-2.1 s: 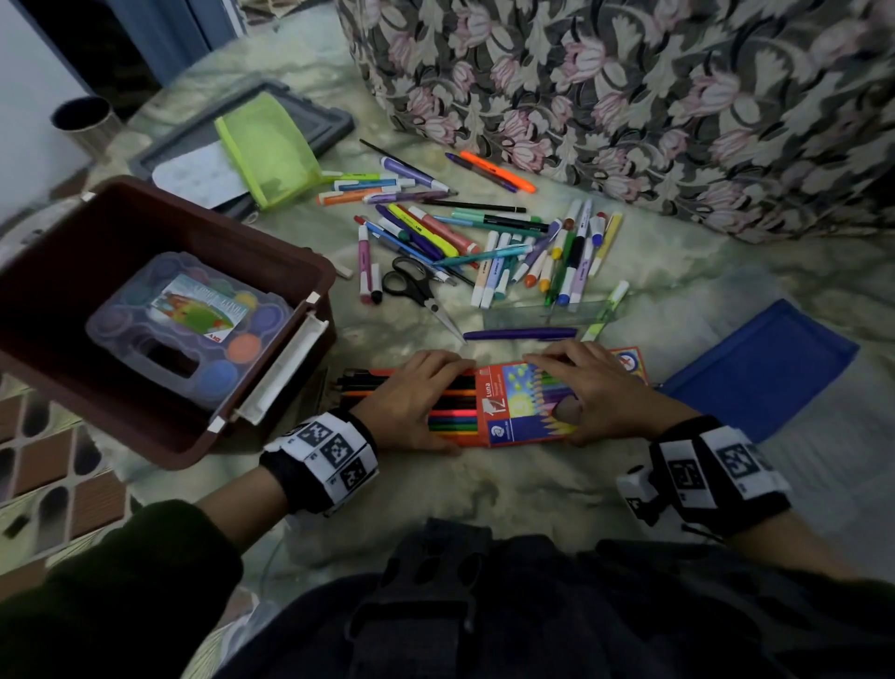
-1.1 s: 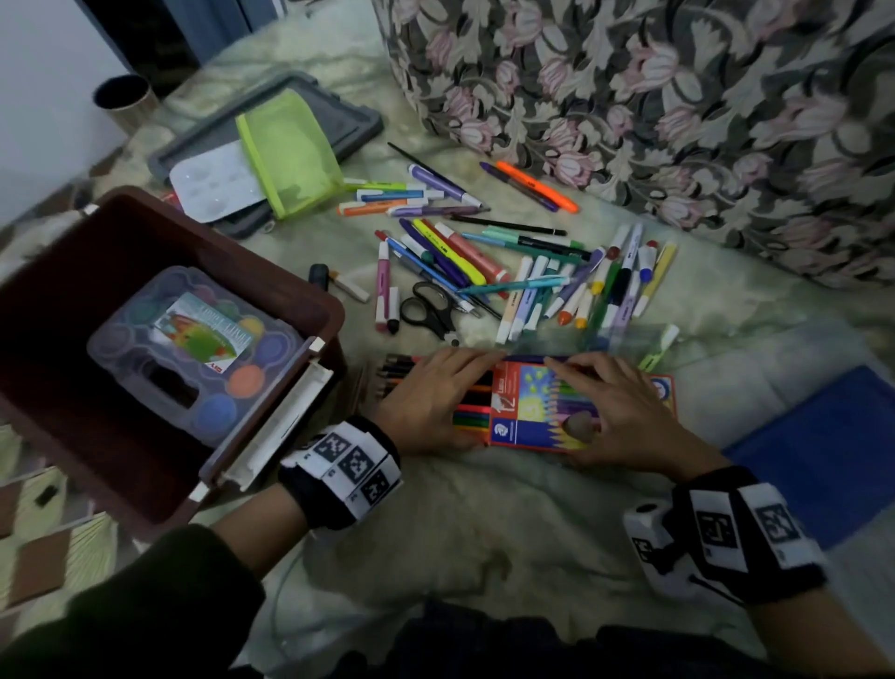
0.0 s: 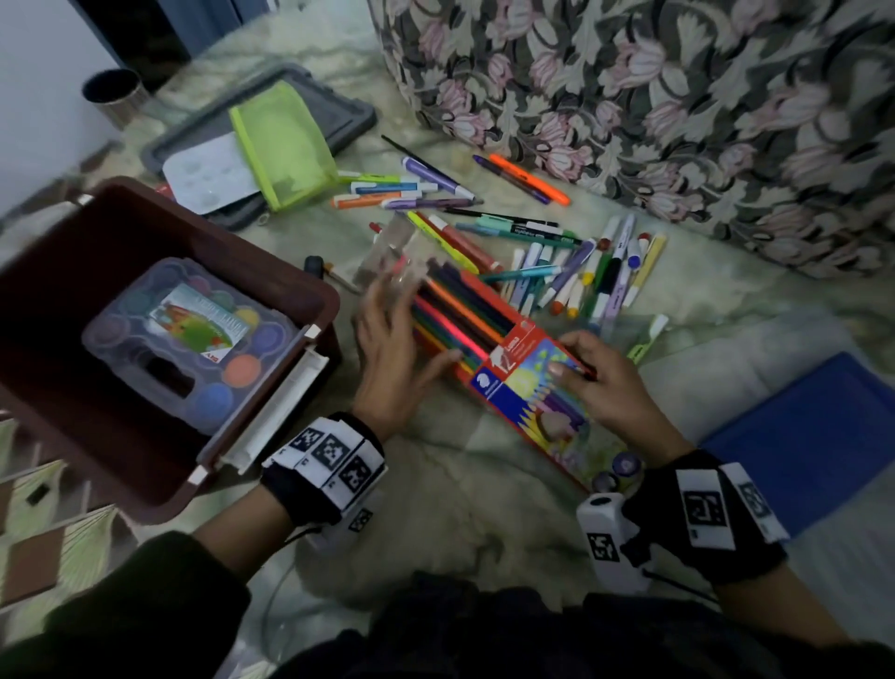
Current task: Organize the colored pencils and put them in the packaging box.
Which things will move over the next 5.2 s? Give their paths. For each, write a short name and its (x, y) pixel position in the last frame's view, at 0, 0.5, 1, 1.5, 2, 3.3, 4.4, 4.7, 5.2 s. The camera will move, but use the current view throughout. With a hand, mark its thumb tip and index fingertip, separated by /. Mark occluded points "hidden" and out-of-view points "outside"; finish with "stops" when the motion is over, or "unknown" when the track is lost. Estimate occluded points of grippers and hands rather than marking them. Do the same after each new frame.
red colored pencil box: (515, 371) (511, 397) (539, 455) (530, 510) (512, 525) (504, 499) (511, 478) stops
teal pen: (520, 274) (520, 274) (520, 274) (520, 274) (520, 274) (520, 274) (520, 274) (493, 278) (503, 266)
left hand: (463, 349)/(417, 282) (486, 310)/(494, 289) (535, 338)/(541, 352) (516, 426)/(520, 410) (492, 426)/(497, 412) (485, 381)/(497, 373) (454, 311)/(450, 277) (440, 314)/(444, 276) (451, 245)/(446, 212)
right hand: (543, 363)/(551, 356) (532, 372)/(532, 348) (589, 374)/(589, 354) (588, 418)/(590, 391) (575, 438)/(575, 413) (539, 411)/(545, 390) (522, 291)/(497, 262) (537, 286)/(506, 265) (525, 252)/(515, 233)

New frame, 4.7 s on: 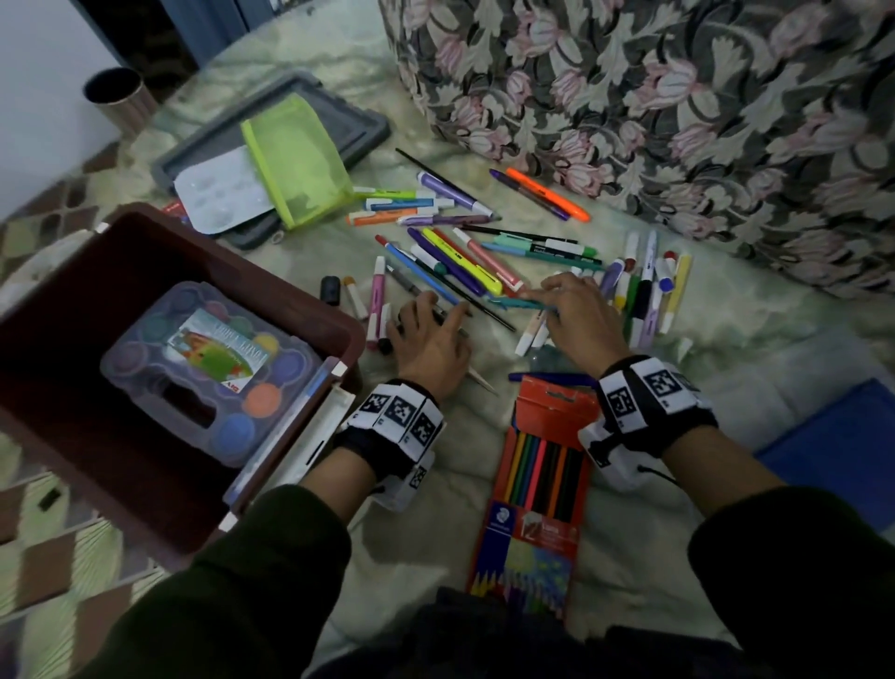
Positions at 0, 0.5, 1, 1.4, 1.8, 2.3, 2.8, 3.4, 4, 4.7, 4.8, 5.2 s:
red colored pencil box: (534, 507) (534, 507) (534, 507) (534, 507) (534, 507) (534, 507) (534, 507) (534, 507) (534, 507) (529, 510) (527, 513) (507, 515)
brown plastic storage bin: (161, 378) (161, 378) (161, 378) (161, 378) (161, 378) (161, 378) (161, 378) (161, 378) (161, 378) (148, 374) (142, 374) (130, 359)
teal pen: (515, 302) (525, 290) (534, 294) (543, 312) (571, 332) (549, 312) (531, 301) (510, 288) stops
left hand: (459, 337)/(462, 298) (471, 268)/(465, 233) (458, 228)/(445, 209) (434, 227)/(425, 213) (577, 307)/(586, 268) (543, 280)/(560, 245) (575, 337)/(598, 292) (581, 384)/(584, 368) (533, 400)/(546, 390) (369, 363)/(368, 299) (354, 364)/(356, 302) (316, 352)/(323, 292)
right hand: (557, 308)/(525, 286) (546, 274)/(534, 253) (542, 279)/(541, 242) (537, 290)/(525, 255) (618, 329)/(615, 299) (637, 342)/(652, 314) (620, 350)/(634, 318) (651, 354)/(642, 311) (593, 396)/(591, 363) (566, 402)/(553, 374) (560, 400)/(548, 377) (529, 391)/(521, 379)

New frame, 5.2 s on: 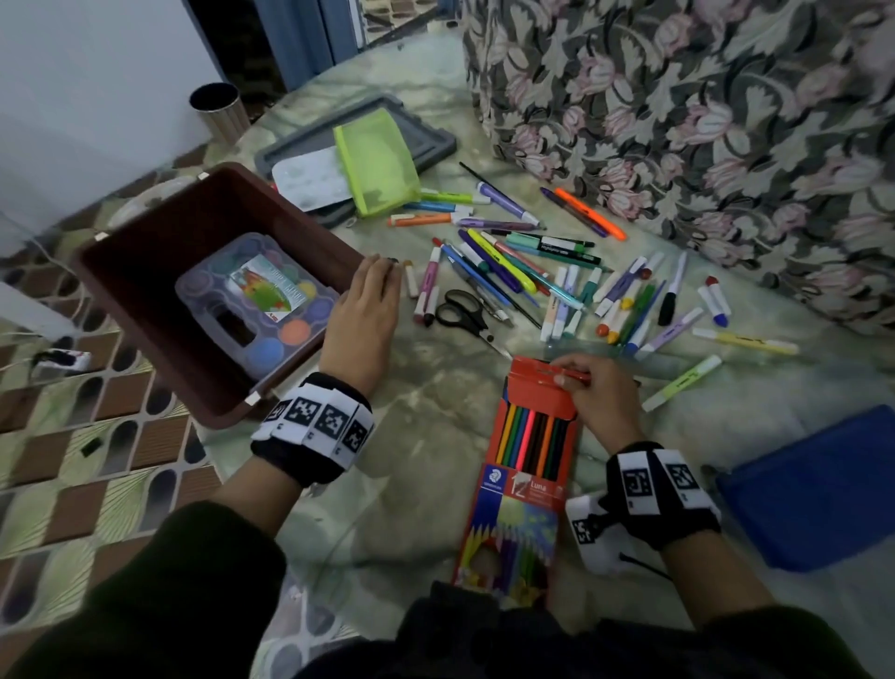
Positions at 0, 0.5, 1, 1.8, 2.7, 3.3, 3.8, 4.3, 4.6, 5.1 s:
red colored pencil box: (523, 479) (445, 457) (446, 458) (446, 446) (446, 454) (446, 461) stops
red colored pencil: hidden hidden hidden (502, 253) (553, 257) (570, 324) (522, 373) (519, 370) (505, 381) (504, 393)
left hand: (380, 306)/(393, 258) (467, 380)/(483, 349) (461, 395)/(478, 349) (462, 392)/(476, 345) (485, 415)/(508, 391) (482, 428)/(504, 397) (484, 416)/(506, 375) (492, 368)/(522, 338) (485, 386)/(509, 349) (463, 462)/(475, 376)
right hand: (555, 375)/(549, 364) (517, 353)/(514, 340) (507, 300)/(509, 264) (533, 261)/(519, 252) (540, 285)/(543, 282) (530, 359)/(543, 352) (503, 392)/(510, 394) (515, 374)/(536, 354) (495, 383)/(524, 351) (492, 392)/(524, 348)

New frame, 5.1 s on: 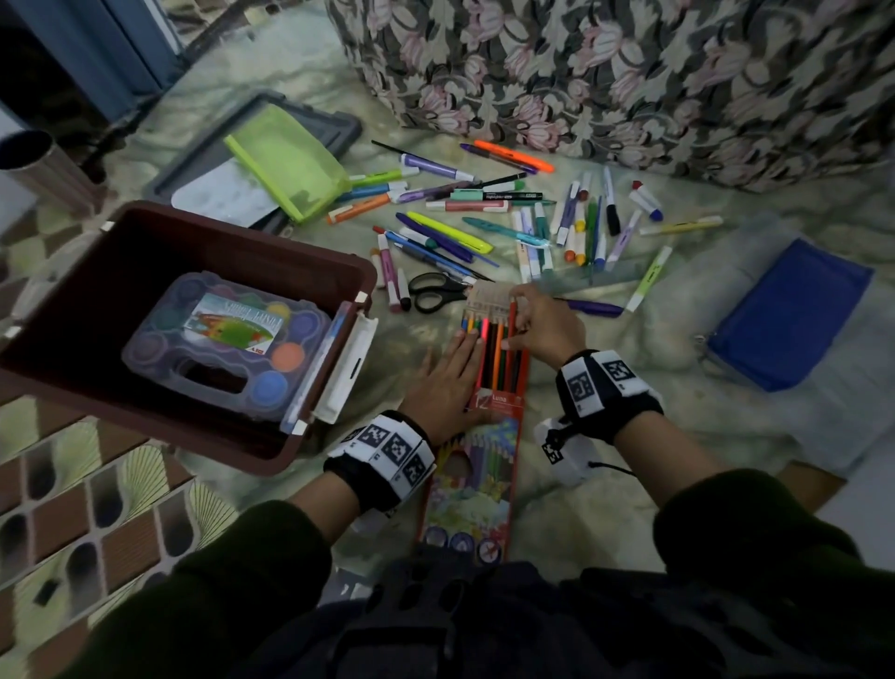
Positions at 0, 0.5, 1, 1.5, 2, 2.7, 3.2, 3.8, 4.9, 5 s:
red colored pencil box: (481, 427) (475, 433) (479, 441) (492, 448) (494, 442) (502, 379) (505, 391) (456, 380) (526, 375) (563, 383)
brown plastic storage bin: (189, 333) (189, 333) (189, 333) (189, 333) (189, 333) (189, 333) (189, 333) (189, 333) (341, 384) (377, 388)
left hand: (502, 417)/(480, 337) (502, 415)/(487, 335) (501, 418)/(484, 335) (508, 453)/(465, 365) (523, 484)/(456, 390) (534, 393)/(440, 298) (548, 366)/(456, 248) (548, 299)/(413, 191) (495, 387)/(492, 387) (543, 396)/(537, 391)
right hand: (499, 346)/(511, 296) (501, 347)/(524, 311) (502, 357)/(518, 315) (530, 333)/(516, 305) (511, 328)/(537, 288) (531, 254)/(532, 211) (540, 275)/(544, 262) (504, 362)/(501, 314) (558, 330)/(551, 297) (591, 329)/(583, 294)

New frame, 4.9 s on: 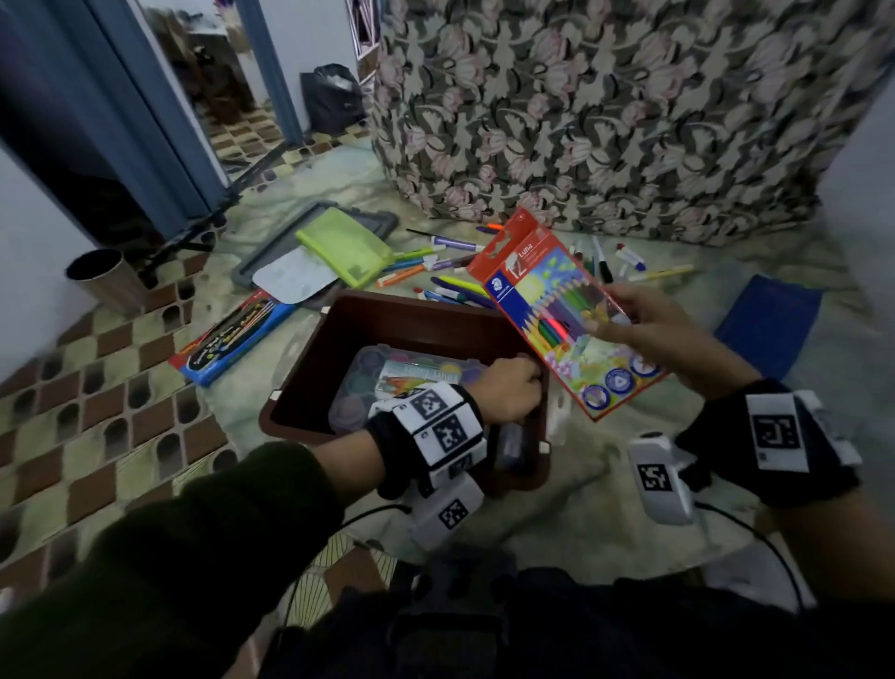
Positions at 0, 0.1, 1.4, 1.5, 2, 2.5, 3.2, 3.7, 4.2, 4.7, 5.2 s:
red colored pencil box: (566, 315) (588, 320) (450, 354) (453, 356) (456, 383) (472, 377) (323, 359) stops
brown plastic storage bin: (413, 385) (441, 386) (503, 401) (503, 401) (503, 401) (503, 401) (494, 393) (460, 395) (348, 380) (340, 383) (332, 376)
left hand: (534, 379)/(530, 387) (573, 383)/(567, 387) (401, 341)/(384, 325) (402, 341)/(384, 324) (406, 364)/(407, 329) (404, 360)/(397, 315) (402, 356)/(383, 316) (365, 355)/(357, 312) (262, 348)/(250, 308) (249, 352)/(241, 316) (191, 314)/(193, 296)
right hand: (578, 323)/(570, 303) (602, 321)/(593, 300) (456, 401)/(442, 303) (458, 402)/(440, 305) (471, 418)/(444, 343) (464, 385)/(449, 338) (616, 403)/(633, 363) (578, 400)/(599, 345) (452, 382)/(474, 328) (436, 384)/(460, 331) (365, 274)/(349, 240)

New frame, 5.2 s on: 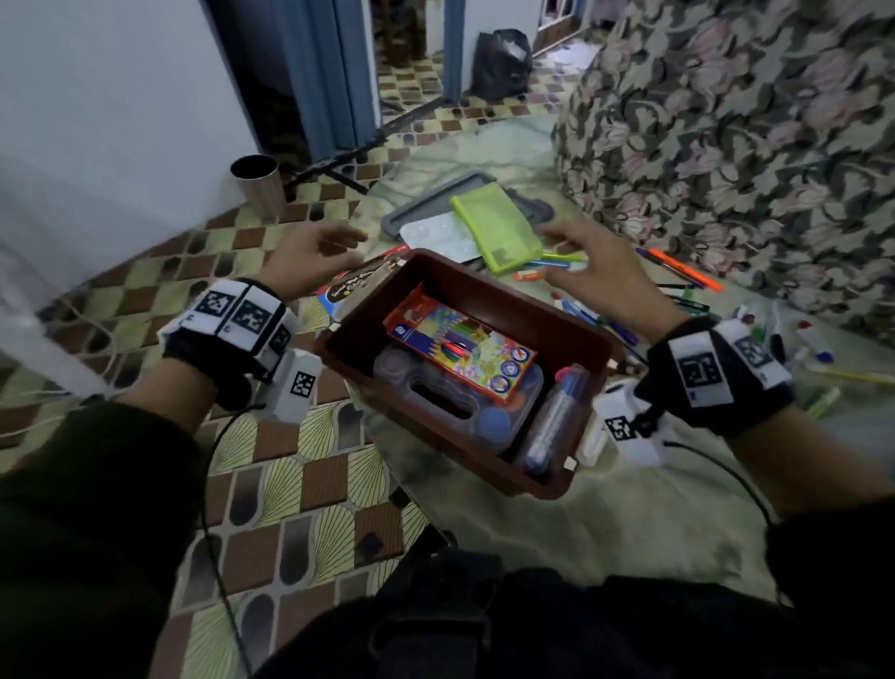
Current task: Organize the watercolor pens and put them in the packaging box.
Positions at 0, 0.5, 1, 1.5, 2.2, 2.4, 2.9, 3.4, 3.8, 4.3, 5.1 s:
brown plastic storage bin: (466, 372) (466, 372) (466, 372) (466, 372) (466, 372) (466, 372) (466, 372) (460, 358) (473, 360) (501, 369) (485, 350)
red and blue watercolor pen box: (359, 280) (359, 280) (372, 260) (360, 217) (540, 202) (649, 259) (824, 395) (724, 425) (723, 428) (692, 463) (697, 470)
left hand: (361, 257)/(366, 239) (340, 254)/(337, 237) (365, 299)/(358, 248) (344, 225)/(348, 198) (474, 201)/(482, 175) (563, 241)/(570, 219) (708, 347)/(713, 318) (626, 391)/(610, 317) (605, 442)/(583, 356) (602, 429)/(599, 377) (638, 437)/(637, 405)
right hand: (541, 274)/(536, 233) (447, 194)/(434, 183) (399, 264)/(377, 237) (394, 220)/(389, 215) (595, 212)/(590, 177) (693, 264)/(691, 230) (861, 391)/(872, 363) (772, 421)/(773, 400) (754, 405)/(757, 393) (712, 423)/(702, 417) (694, 457)/(697, 425)

